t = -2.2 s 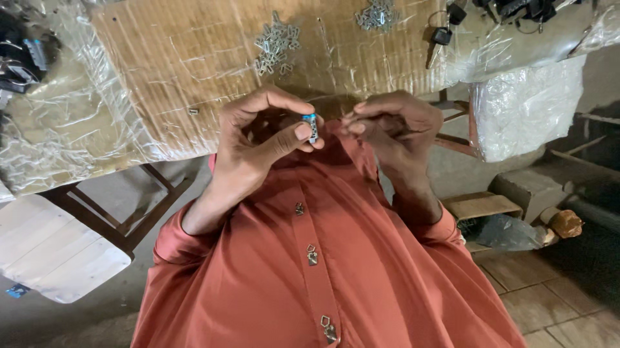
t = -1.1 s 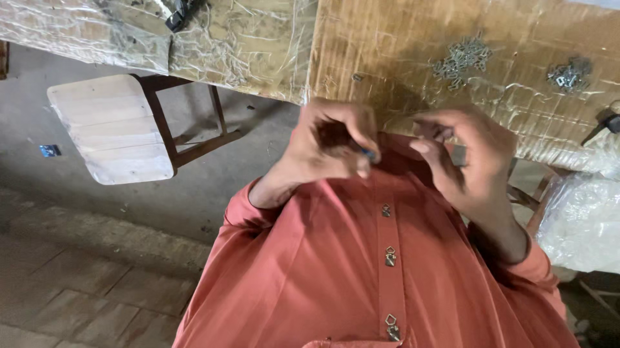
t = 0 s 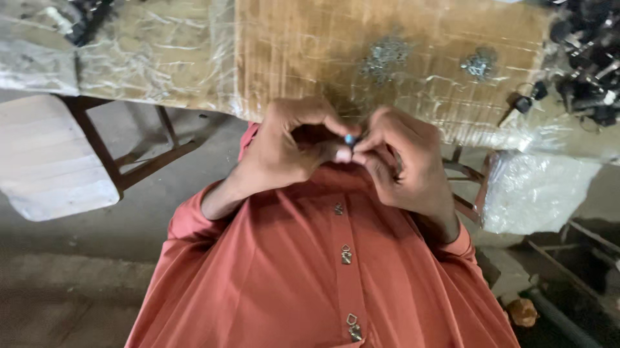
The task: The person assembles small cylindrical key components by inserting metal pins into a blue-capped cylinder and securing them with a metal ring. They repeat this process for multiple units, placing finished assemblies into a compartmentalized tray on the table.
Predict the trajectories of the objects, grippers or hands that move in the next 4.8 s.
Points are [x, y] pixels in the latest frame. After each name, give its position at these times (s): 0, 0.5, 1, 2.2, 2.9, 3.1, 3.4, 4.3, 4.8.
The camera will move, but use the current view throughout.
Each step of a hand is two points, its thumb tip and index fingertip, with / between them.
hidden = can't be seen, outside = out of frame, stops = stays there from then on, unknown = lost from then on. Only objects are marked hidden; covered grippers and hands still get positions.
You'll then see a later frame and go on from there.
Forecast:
blue-capped lock cylinder: [350, 144] [351, 148] [358, 138] [377, 180] [380, 137] [386, 140] [379, 143] hidden hidden
black-headed keys on a ring: [524, 102] [524, 102] [524, 102] [524, 102] [538, 177] [444, 143] [407, 138] hidden hidden
left hand: [345, 148]/[351, 136] [351, 150]/[350, 136] [350, 139]/[358, 125] [373, 186]/[382, 176] [369, 139]/[370, 120] [377, 143]/[384, 131] [367, 145]/[377, 133] [330, 132]/[341, 131] [328, 135]/[337, 132]
right hand: [355, 147]/[365, 145] [452, 123]/[470, 96] [436, 140]/[476, 108] [405, 169]/[424, 154] [516, 163]/[551, 156] [448, 154]/[467, 144] [397, 151]/[408, 147] outside outside

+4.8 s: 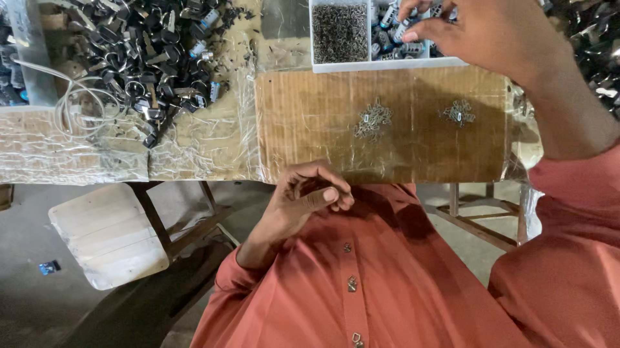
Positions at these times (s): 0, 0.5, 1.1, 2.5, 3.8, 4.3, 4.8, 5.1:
blue-capped lock cylinder: hidden [339, 150] [311, 159] [343, 140] [346, 146] [301, 163] [321, 147] [333, 137]
left hand: [336, 191]/[344, 188] [336, 159]/[333, 128] [302, 156]/[307, 139] [335, 145]/[333, 132] [339, 149]/[338, 133] [293, 163]/[295, 148] [312, 147]/[313, 134] [324, 138]/[324, 122]
right hand: [399, 39]/[405, 20] [345, 119]/[342, 122] [359, 13]/[361, 16] [351, 119]/[378, 102] [357, 128]/[363, 116] [352, 27]/[362, 29] unknown

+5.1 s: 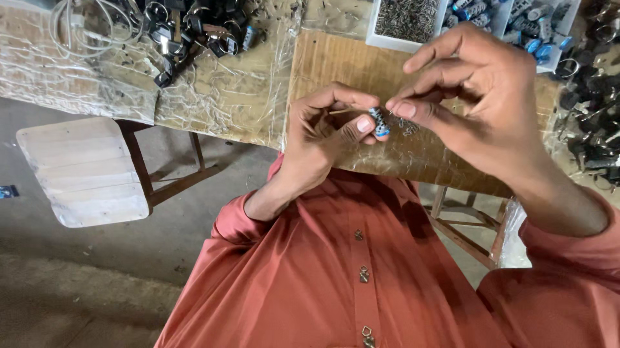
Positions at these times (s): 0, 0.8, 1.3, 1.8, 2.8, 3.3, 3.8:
blue-capped lock cylinder: [379, 123] [394, 128] [396, 130] [395, 132] [387, 127] [320, 207] [355, 175]
left hand: [369, 121]/[373, 104] [386, 131]/[386, 114] [389, 132]/[390, 120] [388, 133]/[388, 121] [374, 126]/[384, 114] [319, 191]/[325, 182] [353, 172]/[351, 158]
right hand: [399, 96]/[413, 61] [408, 110]/[434, 86] [412, 119]/[429, 102] [409, 118]/[432, 87] [430, 59]/[445, 48] unknown

